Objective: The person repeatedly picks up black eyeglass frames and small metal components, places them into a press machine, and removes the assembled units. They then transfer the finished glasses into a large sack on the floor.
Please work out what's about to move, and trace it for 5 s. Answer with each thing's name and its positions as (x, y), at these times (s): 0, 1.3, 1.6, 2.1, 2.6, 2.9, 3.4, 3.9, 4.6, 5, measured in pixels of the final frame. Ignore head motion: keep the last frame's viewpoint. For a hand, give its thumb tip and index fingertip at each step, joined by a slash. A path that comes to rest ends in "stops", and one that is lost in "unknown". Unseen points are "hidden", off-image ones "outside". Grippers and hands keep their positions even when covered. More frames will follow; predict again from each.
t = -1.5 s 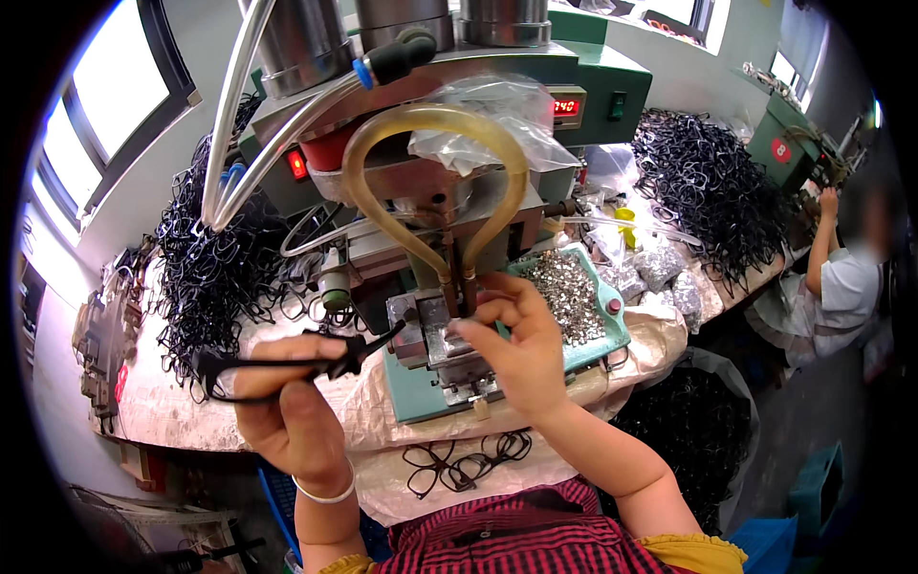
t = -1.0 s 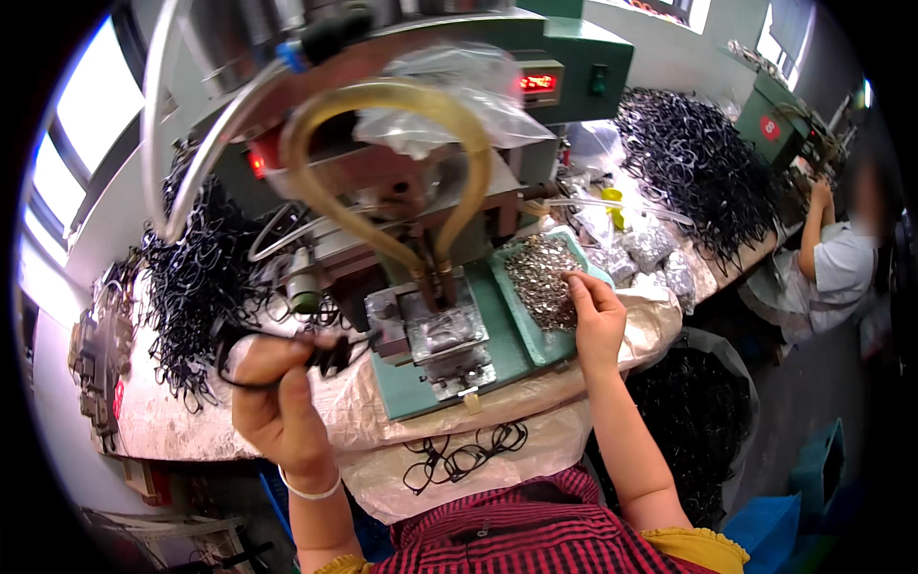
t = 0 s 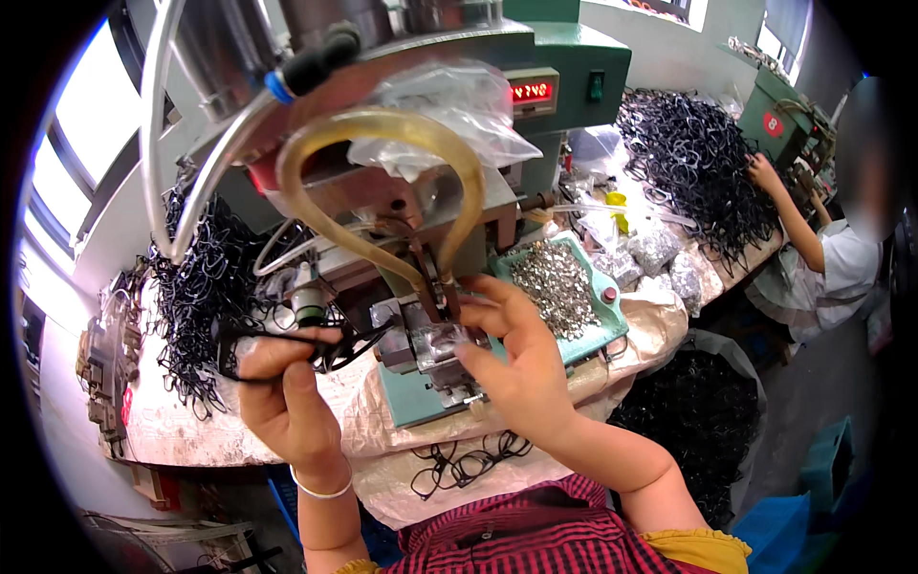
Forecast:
black eyeglass frame: (301, 353) (468, 407) (468, 407) (468, 407) hidden hidden hidden hidden hidden hidden
black eyeglass frame: hidden hidden hidden (296, 408) (295, 457) (284, 412) (448, 398) (469, 408) (454, 408) (454, 408)
small metal component: hidden hidden hidden (568, 298) (447, 319) (451, 318) hidden hidden hidden hidden
left hand: (295, 364)/(298, 349) (328, 345)/(312, 325) (303, 361)/(300, 361) (275, 389)/(291, 393) (285, 482)/(277, 429) (292, 400)/(294, 374) (461, 424)/(467, 411) (477, 427)/(472, 401) (269, 355)/(264, 364) (270, 332)/(271, 319)
right hand: (459, 345)/(469, 282) (502, 316)/(504, 307) (541, 299)/(546, 288) (575, 305)/(578, 297) (449, 329)/(463, 301) (456, 327)/(478, 287) (499, 326)/(496, 277) (521, 352)/(523, 343) (580, 305)/(584, 304) (549, 283)/(553, 281)

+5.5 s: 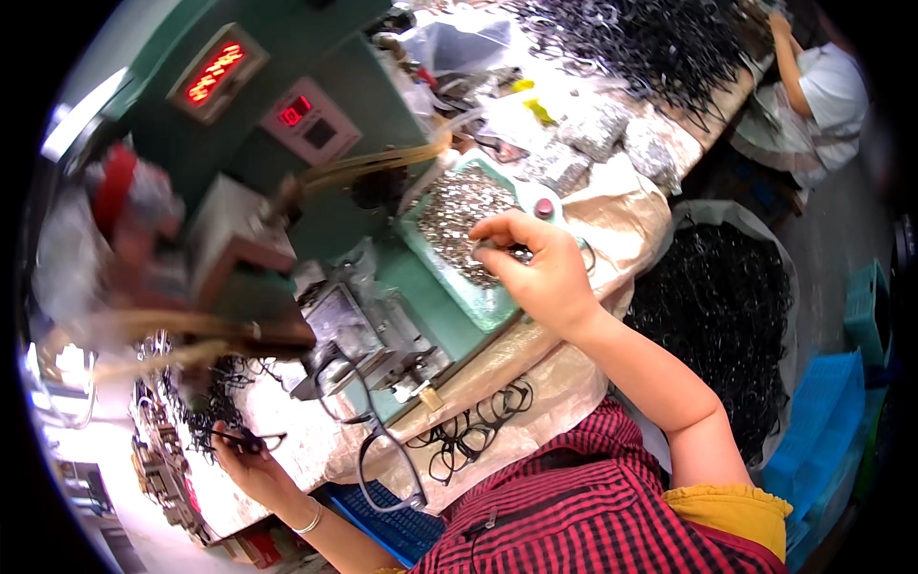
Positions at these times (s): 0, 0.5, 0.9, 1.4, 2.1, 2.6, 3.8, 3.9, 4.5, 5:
black eyeglass frame: (247, 441) (214, 445) (179, 487) (215, 455) (362, 429) (375, 434) (375, 434) (375, 434) hidden hidden
black eyeglass frame: hidden hidden hidden hidden hidden hidden hidden hidden (246, 418) (376, 415)
small metal component: (473, 243) (337, 322) (350, 321) hidden hidden hidden hidden hidden hidden hidden
small metal component: hidden hidden hidden hidden hidden (479, 201) (344, 330) (335, 334) hidden hidden
left hand: (215, 445)/(219, 423) (210, 465)/(208, 449) (193, 475)/(200, 455) (233, 446)/(235, 444) (396, 429)/(391, 414) (257, 316)/(264, 295) (296, 365)/(290, 357) (298, 373)/(298, 369) (226, 415)/(249, 405) (361, 370)/(393, 399)
right hand: (483, 251)/(476, 242) (351, 326)/(345, 314) (359, 326)/(351, 307) (373, 367)/(344, 295) (497, 207)/(499, 199) (489, 204)/(481, 200) (351, 331)/(348, 277) (342, 339)/(340, 278) (551, 277)/(547, 248) (491, 189)/(484, 179)

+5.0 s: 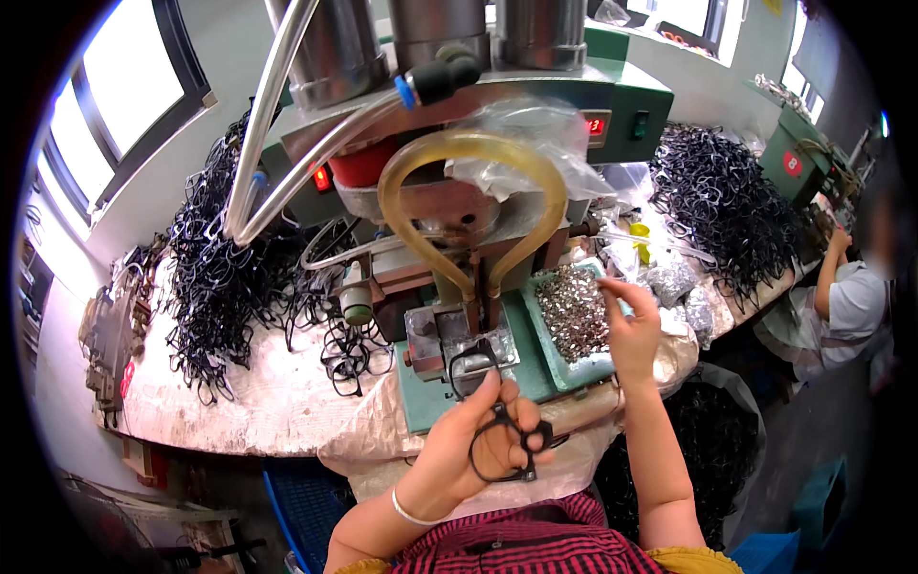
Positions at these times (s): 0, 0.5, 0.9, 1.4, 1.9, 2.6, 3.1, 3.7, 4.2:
black eyeglass frame: hidden hidden hidden hidden (304, 374) (498, 408) stops
small metal component: hidden hidden (564, 303) (602, 337) (500, 330) hidden hidden hidden hidden
small metal component: hidden hidden hidden hidden hidden hidden hidden (596, 297) (528, 335)
left hand: (483, 372)/(505, 403) (464, 410)/(479, 407) (334, 370)/(306, 348) (300, 312)/(295, 327) (305, 372)/(312, 364) (499, 428)/(509, 413) (337, 436)/(322, 426) (253, 322)/(256, 344) (294, 339)/(291, 336)
right hand: (604, 292)/(603, 283) (581, 307)/(575, 296) (569, 310)/(568, 301) (605, 346)/(604, 337) (501, 334)/(516, 295) (613, 316)/(623, 288) (587, 332)/(591, 326) (598, 303)/(597, 294) (539, 345)/(538, 329)

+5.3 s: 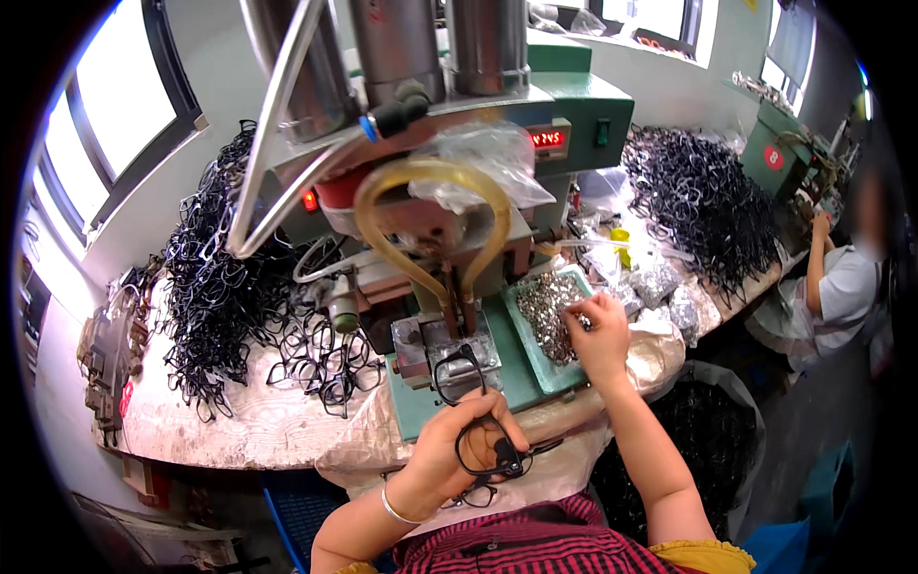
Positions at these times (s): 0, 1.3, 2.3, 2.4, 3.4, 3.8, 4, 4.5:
black eyeglass frame: (480, 410) (506, 404) hidden hidden hidden hidden hidden hidden
black eyeglass frame: hidden hidden (397, 422) (420, 426) (477, 416) stops
black eyeglass frame: hidden hidden hidden hidden hidden hidden (299, 392) (316, 371)
small metal component: hidden hidden hidden hidden (548, 306) (563, 322) (598, 355) (479, 336)
left hand: (483, 390)/(493, 412) (299, 347)/(291, 344) (391, 406)/(403, 397) (421, 425)/(432, 411) (316, 373)/(310, 368) (277, 330)/(278, 335) (291, 362)/(292, 364) (311, 368)/(318, 359)
right hand: (567, 316)/(571, 311) (573, 321)/(573, 314) (533, 352)/(537, 326) (551, 343)/(555, 324) (557, 315)/(556, 307) (570, 331)/(569, 321) (598, 362)/(599, 354) (480, 341)/(495, 303)

